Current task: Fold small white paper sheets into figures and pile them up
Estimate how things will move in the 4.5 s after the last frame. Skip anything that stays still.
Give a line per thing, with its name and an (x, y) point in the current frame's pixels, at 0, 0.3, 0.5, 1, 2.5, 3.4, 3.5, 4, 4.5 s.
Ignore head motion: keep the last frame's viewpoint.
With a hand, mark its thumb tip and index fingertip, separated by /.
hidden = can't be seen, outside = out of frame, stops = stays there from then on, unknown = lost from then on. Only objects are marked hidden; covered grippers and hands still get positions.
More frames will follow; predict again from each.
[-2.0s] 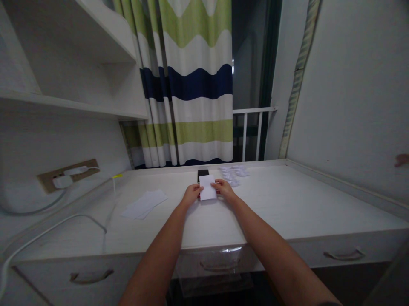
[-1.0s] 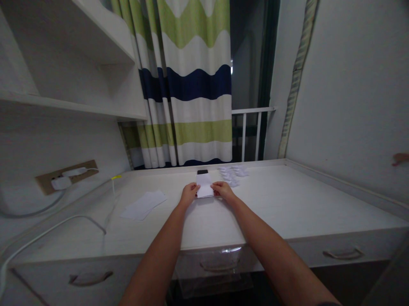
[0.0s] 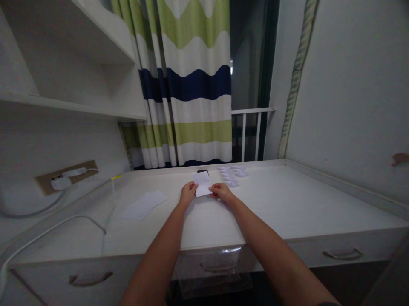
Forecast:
small white paper sheet: (203, 184) (202, 184) (202, 184) (200, 182) (206, 188) (208, 189) (208, 189) (208, 190) (205, 187)
right hand: (208, 189)/(211, 191) (208, 190)/(211, 191) (208, 189)/(210, 190) (207, 190)/(209, 190) (209, 185)/(212, 185) (212, 181)/(214, 181) (213, 180)/(215, 181) (215, 179)/(216, 180) (209, 188)/(210, 188)

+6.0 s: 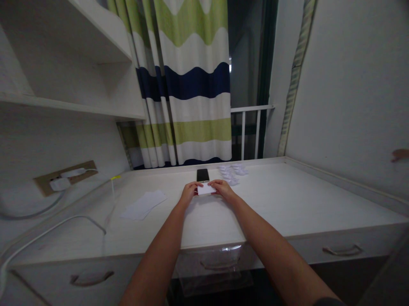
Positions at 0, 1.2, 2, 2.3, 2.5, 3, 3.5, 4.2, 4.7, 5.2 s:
small white paper sheet: (206, 189) (205, 189) (203, 186) (202, 186) (204, 187) (206, 189) (207, 190) (208, 193) (208, 195) (210, 197)
left hand: (198, 187)/(202, 187) (205, 189)/(203, 185) (201, 185)/(199, 183) (201, 185)/(199, 183) (203, 186)/(201, 184) (205, 188)/(203, 187) (206, 190)/(204, 187) (208, 192)/(206, 191) (208, 193)/(203, 196) (209, 194)/(204, 198)

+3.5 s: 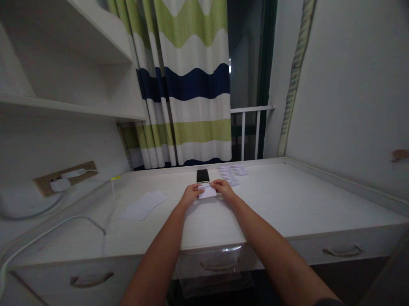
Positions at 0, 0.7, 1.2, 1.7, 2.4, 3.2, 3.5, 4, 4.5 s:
small white paper sheet: (207, 190) (208, 194) (208, 196) (210, 197) (211, 199) (203, 187) (204, 189) stops
left hand: (206, 191)/(204, 188) (208, 192)/(206, 192) (209, 193)/(203, 197) (210, 194)/(204, 198) (210, 196)/(207, 198) (202, 190)/(200, 184) (205, 187)/(204, 186) (208, 188)/(208, 187) (206, 185)/(207, 187)

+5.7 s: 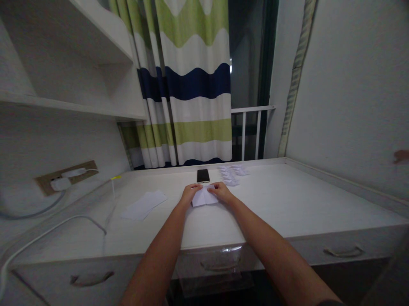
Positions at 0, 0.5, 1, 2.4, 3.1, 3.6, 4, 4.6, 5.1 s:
right hand: (208, 190)/(208, 192) (207, 190)/(208, 192) (207, 189)/(205, 190) (204, 191)/(200, 188) (207, 188)/(207, 181) (207, 185)/(207, 186) stops

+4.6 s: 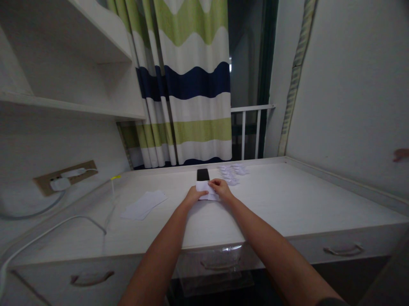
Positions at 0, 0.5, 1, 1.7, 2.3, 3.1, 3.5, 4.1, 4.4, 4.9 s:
small white paper sheet: (208, 191) (205, 189) (204, 188) (202, 186) (201, 185) (207, 191) (208, 191) (207, 193) stops
left hand: (208, 193)/(207, 188) (207, 191)/(206, 186) (206, 189)/(205, 184) (204, 187)/(202, 183) (202, 185)/(200, 183) (205, 184)/(206, 185) (206, 184)/(207, 180) (199, 177)/(209, 183) (197, 177)/(209, 183) (207, 187)/(209, 188)

